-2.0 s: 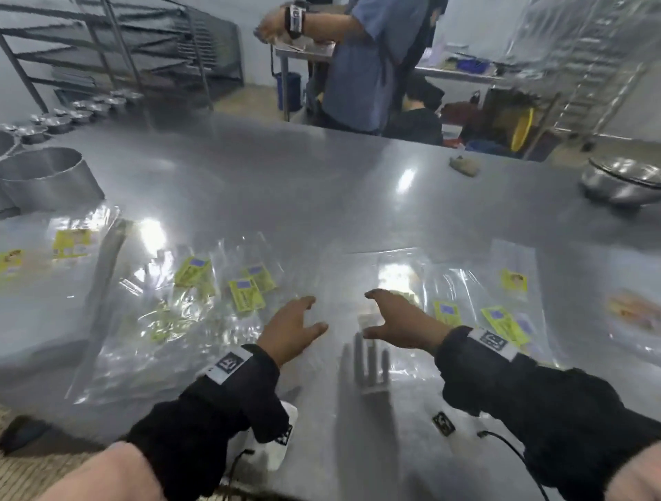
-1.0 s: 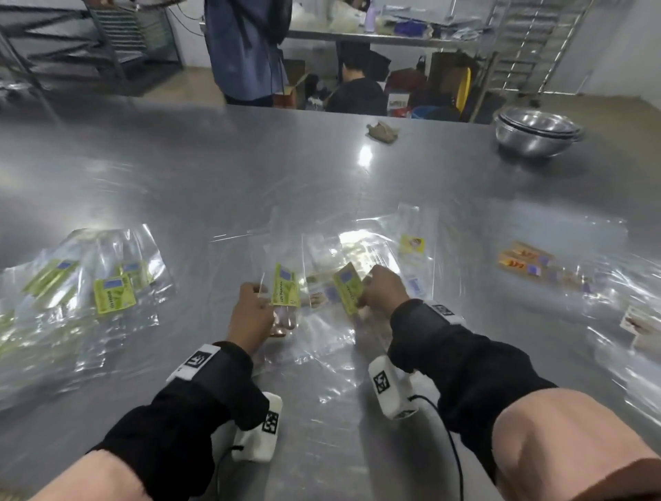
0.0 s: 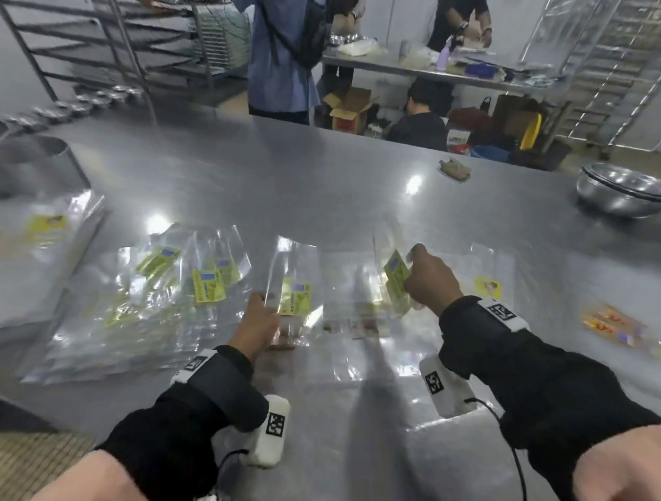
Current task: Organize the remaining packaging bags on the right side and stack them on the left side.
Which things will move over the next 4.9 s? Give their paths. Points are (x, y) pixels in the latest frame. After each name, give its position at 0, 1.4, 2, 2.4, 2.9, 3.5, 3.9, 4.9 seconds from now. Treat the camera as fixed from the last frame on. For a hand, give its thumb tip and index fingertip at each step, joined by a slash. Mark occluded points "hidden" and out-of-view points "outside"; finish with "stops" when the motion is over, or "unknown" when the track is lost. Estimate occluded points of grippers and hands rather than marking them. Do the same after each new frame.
clear bag with green label: (293, 295) hidden (199, 297) (199, 297) (199, 297) (199, 297) (199, 297) hidden
clear bag with green label: (396, 283) hidden (196, 283) stops
clear bag with white bread label: hidden (365, 318) (341, 323) (352, 322) (329, 316) (324, 316) (313, 313) (383, 224)
clear bag with orange label: hidden (373, 344) (373, 344) (373, 344) (373, 344) (373, 344) (373, 344) (448, 340)
left hand: (280, 321)/(278, 299) (208, 292)/(197, 265) (313, 333)/(305, 325) (310, 345)/(305, 326) (326, 308)/(302, 317) (304, 337)/(304, 314) (285, 330)/(291, 309) (365, 240)/(360, 211)
right hand: (408, 270)/(413, 261) (272, 313)/(290, 280) (369, 363)/(378, 314) (373, 336)/(369, 320) (329, 355)/(334, 323) (357, 342)/(369, 306) (399, 343)/(405, 309) (469, 328)/(462, 300)

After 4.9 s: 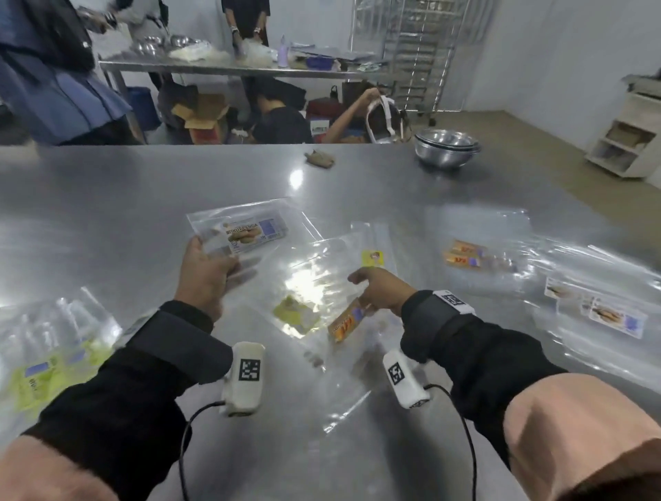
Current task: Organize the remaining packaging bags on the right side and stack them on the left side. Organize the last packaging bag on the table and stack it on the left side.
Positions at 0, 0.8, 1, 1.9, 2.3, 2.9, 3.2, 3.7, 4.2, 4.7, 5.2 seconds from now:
clear bag with white bread label: (254, 233) (420, 205) (482, 206) (592, 307) (596, 308) (596, 308) (596, 308) hidden hidden hidden hidden
clear bag with orange label: (348, 322) (453, 265) stops
narrow clear bag with yellow label: (295, 313) (295, 313) (295, 313) (295, 313) (295, 313) (295, 313) (290, 316) (264, 325) (244, 319) (239, 319) (229, 307)
narrow clear bag with yellow label: (373, 259) (373, 259) (373, 259) (373, 259) (373, 259) (373, 259) (373, 259) (373, 259) (373, 259) (357, 261) (350, 222)
clear bag with white bread label: (369, 302) (369, 302) (369, 302) (369, 302) (369, 302) (369, 302) (367, 298) (365, 305) (325, 324) stops
left hand: (239, 256)/(224, 228) (420, 220)/(410, 196) (492, 213)/(479, 190) (588, 300)/(555, 281) (530, 290)/(505, 270) (361, 326)/(331, 310) (317, 343)/(300, 328) (263, 358)/(235, 325) (247, 351)/(209, 338) (235, 352)/(219, 341) (233, 318)/(228, 307)
right hand: (365, 302)/(352, 279) (489, 213)/(479, 227) (534, 208)/(527, 207) (642, 319)/outside (576, 311)/(593, 287) (398, 329)/(401, 294) (369, 302)/(395, 281) (375, 311)/(380, 295) (378, 287)/(397, 271) (373, 291)/(385, 282) (376, 242)/(368, 224)

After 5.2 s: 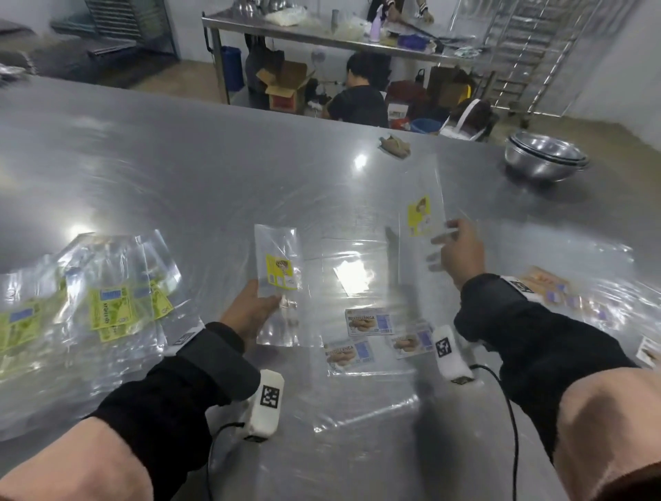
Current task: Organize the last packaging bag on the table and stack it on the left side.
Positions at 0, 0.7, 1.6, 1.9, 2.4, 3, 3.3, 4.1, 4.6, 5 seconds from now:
narrow clear bag with yellow label: (280, 281) (205, 301) outside outside outside hidden hidden hidden hidden hidden
narrow clear bag with yellow label: (420, 222) (240, 284) outside outside outside hidden hidden hidden hidden hidden
clear bag with white bread label: (349, 355) (349, 355) (349, 355) (349, 355) (349, 355) (349, 355) (349, 355) (329, 344) (294, 339) (296, 342)
clear bag with white bread label: (369, 322) (369, 322) (369, 322) (369, 322) (369, 322) (369, 322) (369, 322) (369, 322) (409, 336) (402, 336)
left hand: (282, 294)/(279, 281) (213, 297)/(204, 288) outside outside outside (225, 343)/(217, 312) (289, 359)/(275, 337) (303, 350)/(299, 365) (255, 363)/(267, 358) (257, 360)/(269, 355)
right hand: (446, 250)/(441, 228) (281, 308)/(271, 289) outside outside outside/(1, 278) (285, 347)/(299, 303) (349, 373)/(361, 330) (338, 394)/(332, 361) (426, 342)/(467, 318) (426, 341)/(439, 336)

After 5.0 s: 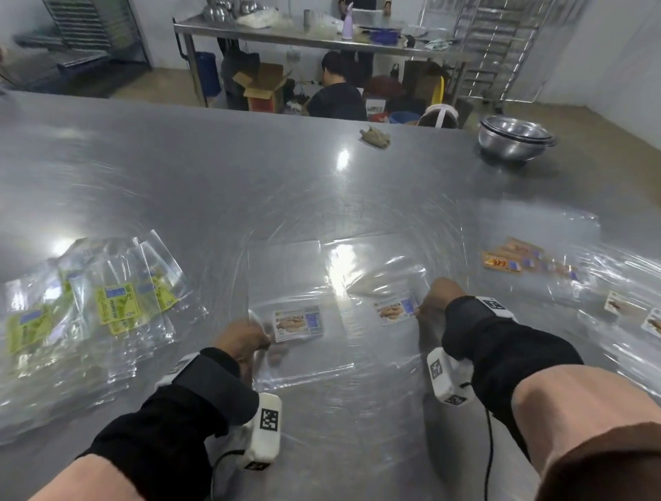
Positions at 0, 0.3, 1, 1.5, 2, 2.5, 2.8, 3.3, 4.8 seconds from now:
clear bag with white bread label: (296, 323) (296, 324) (297, 319) (296, 326) (444, 282) outside outside outside hidden
clear bag with white bread label: (395, 310) (398, 290) (302, 331) (300, 336) (436, 286) outside outside outside hidden
stack of clear bags with white bread labels: (630, 315) (630, 315) (630, 315) (630, 315) (630, 315) (630, 315) (630, 315) outside outside
left hand: (262, 341)/(272, 336) (264, 345)/(280, 340) (276, 344)/(283, 339) (270, 347)/(275, 320) (429, 286)/(438, 279) outside outside (629, 297)/(596, 280) (634, 324)/(617, 319)
right hand: (416, 311)/(428, 306) (426, 291)/(426, 291) (330, 323)/(346, 302) (338, 320)/(340, 322) (486, 293)/(485, 286) outside outside outside outside

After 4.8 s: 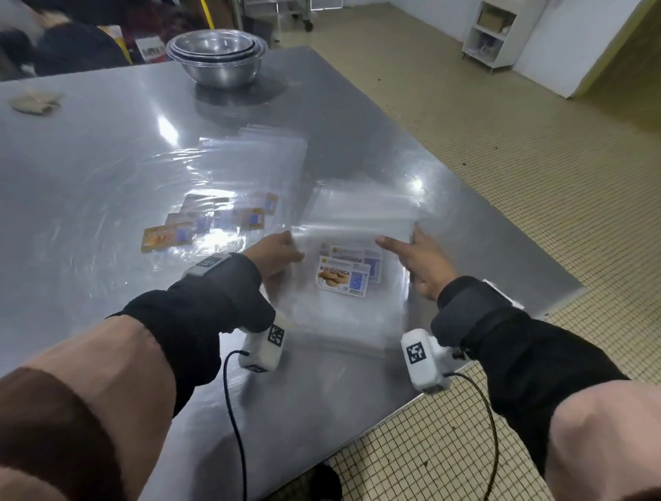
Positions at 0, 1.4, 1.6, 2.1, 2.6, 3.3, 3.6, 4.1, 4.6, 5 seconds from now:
stack of clear bags with white bread labels: (351, 269) (99, 424) (95, 420) (139, 386) (152, 376) (135, 384) (6, 385) outside outside outside
left hand: (300, 258)/(295, 255) outside outside (10, 455)/(12, 445) (17, 435)/outside outside outside outside outside outside
right hand: (373, 245)/(383, 228) (96, 458)/(101, 470) (117, 470)/outside (210, 351)/(261, 294) (222, 345)/(252, 316) (188, 362)/(231, 332) (78, 322)/(80, 311) outside outside outside

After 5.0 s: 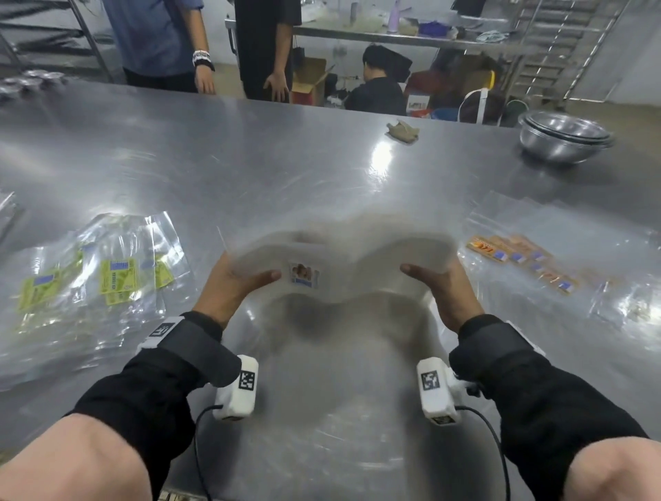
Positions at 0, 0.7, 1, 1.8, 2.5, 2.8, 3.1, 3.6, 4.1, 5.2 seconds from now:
left hand: (277, 273)/(273, 251) (273, 266)/(272, 247) (273, 265)/(273, 248) (272, 267)/(267, 242) (307, 254)/(291, 177) (293, 250)/(292, 216) (292, 247)/(291, 221) (280, 247)/(287, 227) (274, 258)/(262, 230) (258, 238)/(256, 234)
right hand: (403, 264)/(415, 244) (407, 249)/(472, 195) (319, 271)/(335, 184) (323, 265)/(328, 204) (320, 260)/(332, 225) (327, 270)/(341, 218) (354, 260)/(366, 222) (407, 235)/(405, 221) (416, 230)/(409, 223) (422, 225)/(428, 215)

